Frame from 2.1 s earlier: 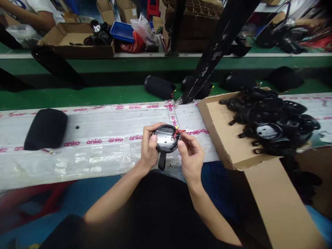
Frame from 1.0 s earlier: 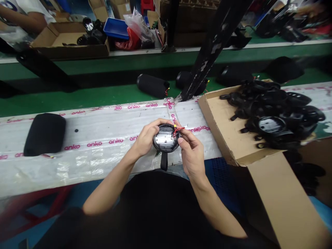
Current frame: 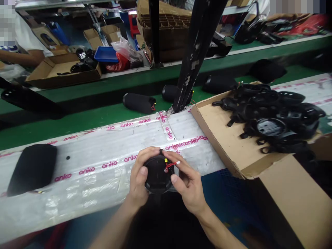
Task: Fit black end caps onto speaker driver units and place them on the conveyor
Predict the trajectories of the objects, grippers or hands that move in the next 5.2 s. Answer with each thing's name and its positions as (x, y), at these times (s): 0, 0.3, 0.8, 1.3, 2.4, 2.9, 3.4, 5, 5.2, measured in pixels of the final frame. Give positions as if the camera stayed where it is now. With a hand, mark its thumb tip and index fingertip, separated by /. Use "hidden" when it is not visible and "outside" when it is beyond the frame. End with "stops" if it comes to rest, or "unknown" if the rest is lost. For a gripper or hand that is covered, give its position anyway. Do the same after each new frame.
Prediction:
black cylindrical speaker with strapped end cap: (159, 174) (158, 173) hidden hidden (116, 173) (74, 96) (27, 105) stops
black cylindrical speaker body: (139, 103) (139, 103) (139, 103) (139, 103) (118, 106) (134, 158) (119, 159) (140, 160) (137, 166)
left hand: (144, 166)/(156, 151) (147, 150)/(162, 143) (148, 150)/(162, 144) (148, 150)/(162, 144) (157, 171)/(144, 141) (101, 105)/(83, 96) (132, 137)/(136, 125) (144, 128)/(147, 134) (145, 132)/(145, 140)
right hand: (169, 174)/(165, 155) (172, 161)/(171, 145) (172, 170)/(173, 148) (167, 175)/(172, 150) (132, 115)/(134, 99) (170, 150)/(145, 144) (153, 156)/(139, 134) (158, 155)/(160, 131) (158, 154)/(156, 134)

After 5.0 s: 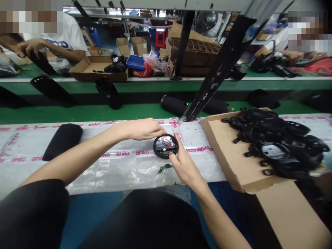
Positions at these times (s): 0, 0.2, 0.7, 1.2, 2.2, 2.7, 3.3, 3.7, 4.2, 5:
black cylindrical speaker body: (165, 146) (165, 149) (164, 154) (165, 153) (167, 150) (169, 146) (167, 147) (166, 146) (168, 146) (165, 143)
black end cap with strap: (274, 151) (274, 151) (274, 151) (274, 151) (274, 151) (287, 162) (187, 158) (184, 160) (193, 140) (187, 146)
left hand: (164, 126)/(163, 133) (165, 130)/(161, 137) (166, 145)/(161, 143) (155, 151)/(156, 148) (153, 158)/(157, 163) (165, 157)/(156, 134) (173, 147)/(166, 140) (179, 145)/(180, 143) (179, 147)/(178, 145) (177, 143)/(176, 143)
right hand: (170, 152)/(174, 133) (171, 150)/(171, 135) (173, 144)/(174, 155) (173, 144)/(172, 152) (157, 166)/(157, 165) (268, 148)/(278, 156) (181, 162)/(186, 156) (194, 170)/(178, 154) (200, 141)/(185, 125) (188, 152)/(184, 132)

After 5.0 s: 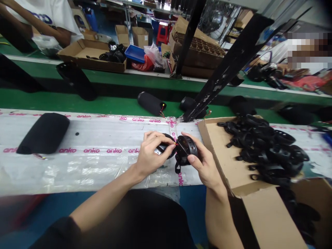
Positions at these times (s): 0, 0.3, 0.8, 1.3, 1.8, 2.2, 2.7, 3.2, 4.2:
black cylindrical speaker body: (165, 146) (164, 148) (155, 148) (164, 152) (167, 151) (165, 149) (165, 155) (165, 154) (162, 154)
black end cap with strap: (186, 149) (183, 149) (170, 149) (166, 150) (167, 150) (164, 149) (164, 153) stops
left hand: (175, 144)/(173, 145) (173, 149)/(176, 148) (165, 149)/(166, 139) (157, 142)/(166, 135) (158, 140)/(167, 138) (152, 145)/(158, 140) (148, 149)/(153, 144) (153, 152)/(153, 147) (152, 142)/(165, 138)
right hand: (186, 156)/(183, 134) (182, 155)/(179, 132) (162, 165)/(174, 138) (151, 161)/(171, 137) (175, 152)/(178, 143) (172, 149)/(174, 142) (174, 151)/(172, 148) (175, 152)/(173, 150) (172, 155)/(173, 145)

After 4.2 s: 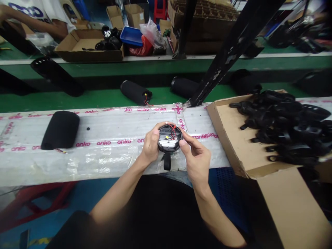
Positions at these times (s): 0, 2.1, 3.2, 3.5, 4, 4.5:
black cylindrical speaker body: (169, 138) (102, 66) (100, 70) stops
black cylindrical speaker body: (135, 92) (174, 136) (177, 140) (178, 141) (178, 144) (176, 147)
black end cap with strap: (169, 137) (95, 53) (92, 57) stops
left hand: (158, 129)/(172, 125) (111, 79)/(105, 79) (176, 149)/(171, 128) (180, 135)/(185, 129) (182, 136)/(185, 131) (173, 129)/(169, 138)
right hand: (180, 141)/(181, 131) (169, 154)/(189, 120) (178, 148)/(183, 133) (179, 150)/(184, 130) (181, 131)/(186, 134) (184, 134)/(187, 134)

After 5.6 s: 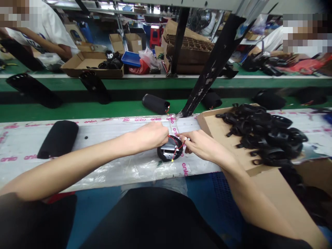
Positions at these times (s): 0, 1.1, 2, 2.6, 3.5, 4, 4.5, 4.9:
black end cap with strap: (229, 118) (229, 118) (231, 116) (223, 124) (192, 145) (203, 143) (199, 143) (195, 144)
left hand: (166, 136)/(163, 142) (158, 147)/(160, 147) (159, 154)/(164, 161) (169, 156)/(162, 134) (183, 148)/(182, 146) (185, 145)/(186, 145) (185, 145)/(186, 145) (184, 144)/(183, 145)
right hand: (180, 137)/(181, 148) (180, 146)/(183, 153) (234, 121)/(237, 121) (226, 131)/(226, 132) (195, 149)/(189, 135) (207, 150)/(203, 127) (199, 158)/(196, 131) (196, 160)/(194, 130)

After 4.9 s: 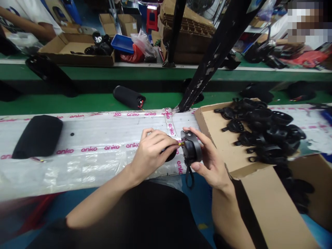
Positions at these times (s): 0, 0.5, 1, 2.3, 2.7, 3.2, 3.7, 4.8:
black cylindrical speaker body: (167, 150) (163, 148) (161, 149) (163, 149) (162, 149) (162, 148) (163, 148) (123, 81)
black cylindrical speaker body: (129, 98) (129, 98) (129, 98) (129, 98) (129, 98) (129, 98) (129, 98) (106, 119)
black end cap with strap: (191, 147) (180, 147) (156, 148) (166, 141) (167, 144) (164, 146) (162, 148) (114, 70)
left hand: (178, 144)/(177, 146) (171, 148)/(171, 148) (151, 138)/(159, 132) (149, 142)/(153, 141) (148, 150)/(152, 143) (155, 135)/(168, 136) (155, 137)/(168, 136) (121, 126)/(104, 102)
right hand: (191, 165)/(190, 129) (183, 164)/(185, 129) (165, 163)/(174, 125) (174, 148)/(176, 143) (174, 150)/(174, 143) (173, 152)/(174, 141) (164, 163)/(174, 144) (122, 86)/(125, 77)

